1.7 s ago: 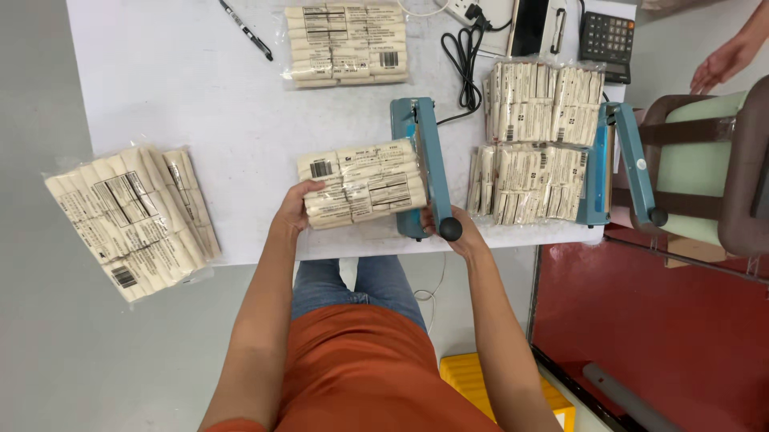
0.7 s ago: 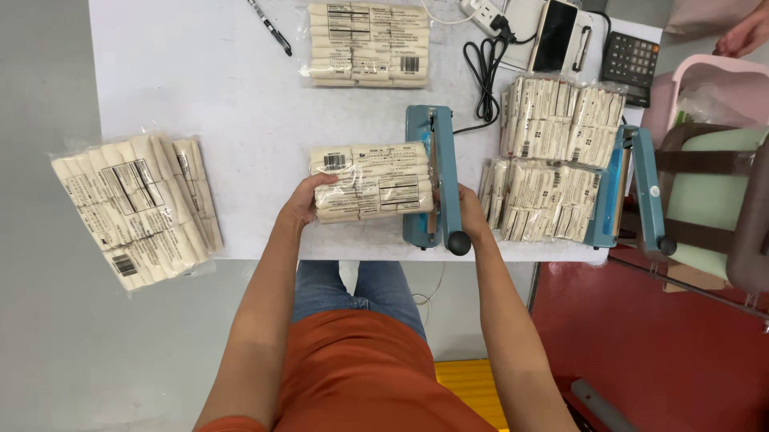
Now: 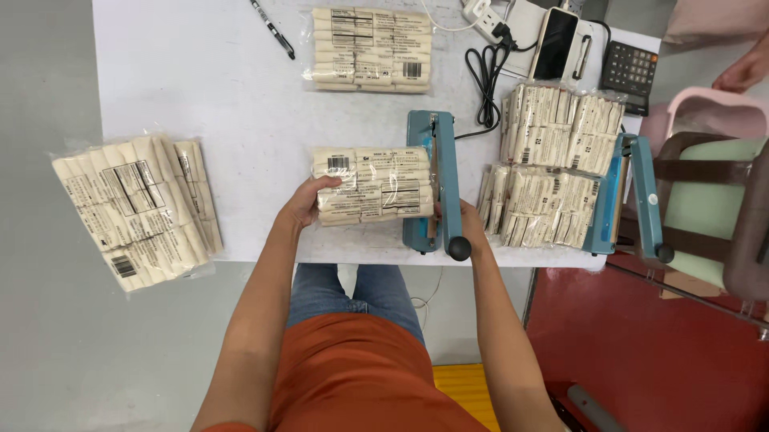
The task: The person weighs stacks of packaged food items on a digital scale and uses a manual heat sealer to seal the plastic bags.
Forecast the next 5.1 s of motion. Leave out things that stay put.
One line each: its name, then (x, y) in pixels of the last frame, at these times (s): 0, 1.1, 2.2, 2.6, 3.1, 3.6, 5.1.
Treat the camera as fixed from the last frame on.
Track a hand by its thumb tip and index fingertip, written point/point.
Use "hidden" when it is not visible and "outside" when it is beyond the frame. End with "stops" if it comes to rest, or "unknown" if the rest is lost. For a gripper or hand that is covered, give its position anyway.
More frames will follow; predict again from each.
clear bag of cream noodle sticks: (373, 185) (374, 183) (370, 183) (371, 184) (374, 183) (364, 193) (267, 187)
clear bag of cream noodle sticks: (371, 50) (371, 50) (371, 50) (371, 50) (371, 50) (371, 50) (385, 158)
left hand: (344, 186)/(345, 174) (346, 185)/(344, 171) (345, 186)/(346, 171) (345, 186)/(347, 171) (347, 185)/(348, 169) (324, 192)/(328, 186) (349, 206)/(328, 159)
right hand: (435, 207)/(432, 208) (450, 218)/(453, 234) (444, 218)/(441, 241) (444, 218)/(441, 241) (493, 221)/(486, 239) (500, 208)/(490, 224) (381, 210)/(409, 152)

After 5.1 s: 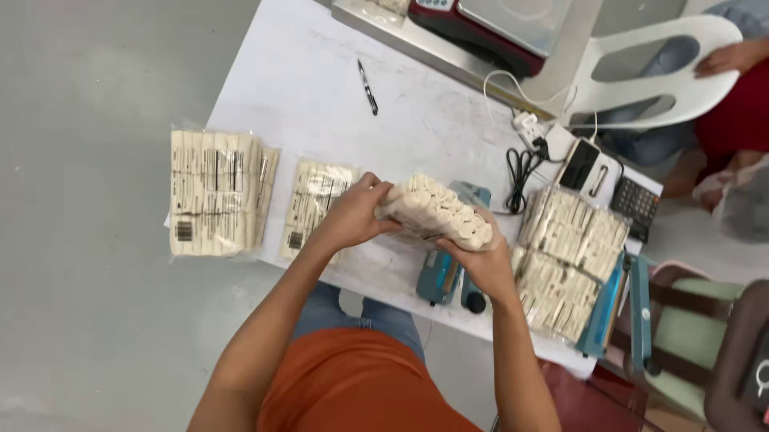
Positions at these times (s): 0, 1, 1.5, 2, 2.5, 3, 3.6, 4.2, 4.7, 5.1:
clear bag of cream noodle sticks: (435, 214) (417, 272) (397, 268) (387, 280) (403, 267) (412, 238) stops
blue heat sealer with black-knobbed lever: (454, 248) (454, 248) (454, 248) (454, 248) (454, 248) (469, 241) (460, 245) stops
left hand: (402, 241)/(395, 200) (385, 275)/(377, 285) (385, 267)/(373, 278) (335, 238)/(346, 237) (381, 256)/(384, 255) (385, 227)/(386, 230) (388, 222)/(390, 223) (390, 224)/(387, 217) stops
right hand: (432, 249)/(465, 212) (456, 311)/(455, 299) (406, 303)/(408, 282) (452, 303)/(454, 304) (461, 277)/(455, 279) (470, 285)/(470, 305) (461, 279)/(454, 299) (462, 280)/(455, 301) (470, 284)/(457, 302) (494, 297)/(477, 309)

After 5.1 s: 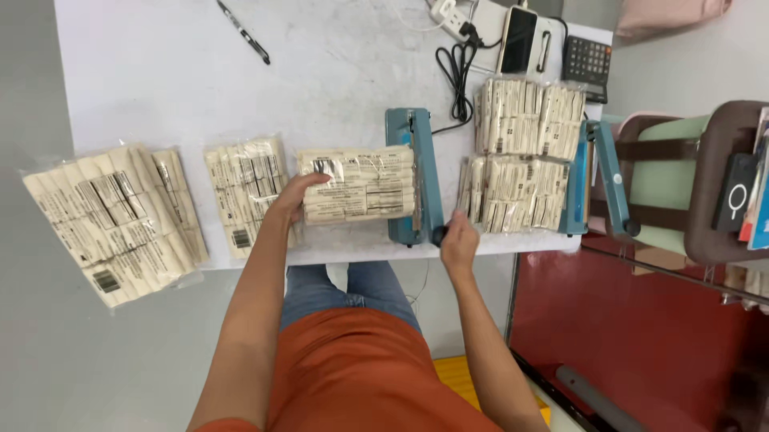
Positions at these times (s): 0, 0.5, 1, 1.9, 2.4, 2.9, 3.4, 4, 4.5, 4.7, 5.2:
clear bag of cream noodle sticks: (357, 185) (355, 186) (349, 195) (354, 205) (374, 206) (369, 207) (355, 207) stops
left hand: (325, 179)/(323, 172) (325, 179)/(323, 172) (306, 193)/(318, 192) (319, 209)/(317, 187) (361, 220)/(369, 210) (364, 214)/(368, 212) (336, 212)/(340, 206) (347, 210)/(346, 210) (349, 208)/(350, 210) stops
right hand: (459, 217)/(447, 235) (447, 223)/(440, 238) (478, 212)/(462, 234) (382, 228)/(380, 199) (374, 229)/(381, 196) (371, 218)/(374, 210) (375, 217)/(373, 210) (363, 222)/(366, 206) (373, 215)/(369, 210) (369, 219)/(369, 215) (365, 207)/(364, 205)

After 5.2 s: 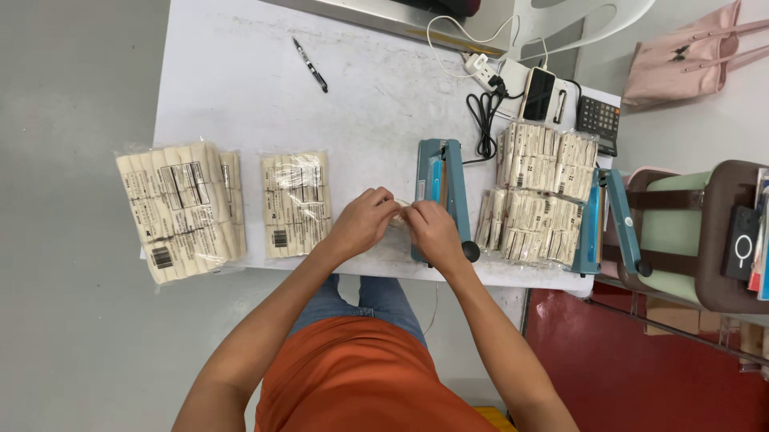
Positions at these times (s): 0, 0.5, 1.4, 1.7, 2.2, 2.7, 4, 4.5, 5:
clear bag of cream noodle sticks: (400, 218) (392, 254) (396, 207) (391, 209) (389, 207) (389, 208) (355, 213) (289, 200) (289, 200)
left hand: (397, 220)/(396, 222) (322, 224)/(344, 225) (361, 210)/(351, 200) (361, 208)/(351, 196) (359, 207)/(352, 194) (360, 206)/(352, 194) (311, 224)/(320, 222) (300, 247)/(311, 274) (319, 10)/outside
right hand: (406, 221)/(406, 219) (459, 260)/(453, 263) (463, 228)/(466, 247) (445, 232)/(447, 255) (449, 233)/(446, 254) (449, 233)/(447, 253) (464, 232)/(458, 252) (369, 199)/(375, 205) (384, 182)/(368, 144)

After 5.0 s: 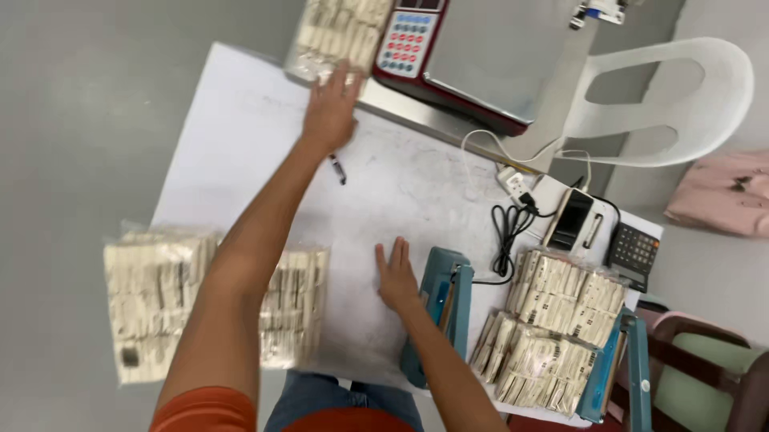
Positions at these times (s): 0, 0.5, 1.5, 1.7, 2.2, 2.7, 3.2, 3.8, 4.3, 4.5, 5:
clear bag of cream noodle sticks: (340, 32) (341, 15) (393, 411) (389, 410) (393, 414) outside (377, 365) (390, 319) stops
left hand: (350, 118)/(364, 74) (335, 57)/(346, 49) (382, 429)/(370, 390) (356, 413)/(352, 405) (362, 400)/(349, 402) (347, 417)/(341, 385) (342, 354)/(347, 350) (361, 310)/(366, 304) (357, 298)/(368, 306) (356, 299)/(370, 306) (363, 309)/(371, 312)
right hand: (387, 287)/(377, 247) (393, 286)/(377, 245) outside/(417, 406) outside/(431, 428) outside outside (439, 378)/(437, 379) (451, 372)/(445, 396) stops

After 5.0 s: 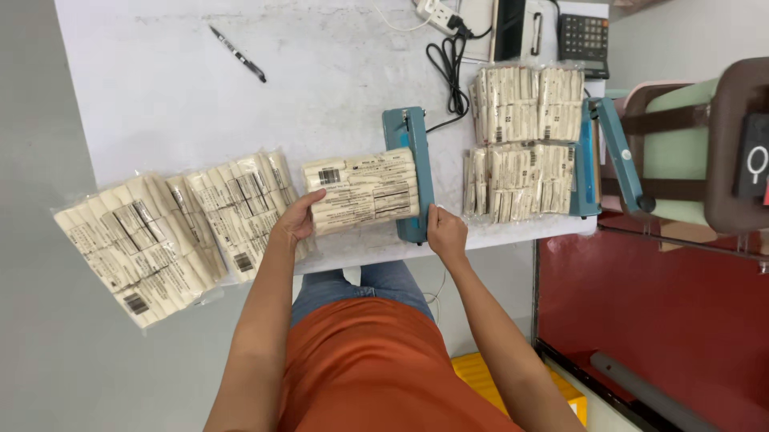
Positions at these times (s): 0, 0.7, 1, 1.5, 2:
clear bag of cream noodle sticks: (361, 191) (362, 193) (363, 201) (261, 223) (245, 227)
left hand: (329, 190)/(342, 195) (330, 194)/(340, 194) (330, 207)/(344, 203) (271, 302)/(277, 266) (135, 314)/(147, 307)
right hand: (435, 212)/(435, 238) (460, 220)/(451, 227) (448, 262)/(440, 279) (281, 228)/(285, 200) (262, 217)/(279, 213)

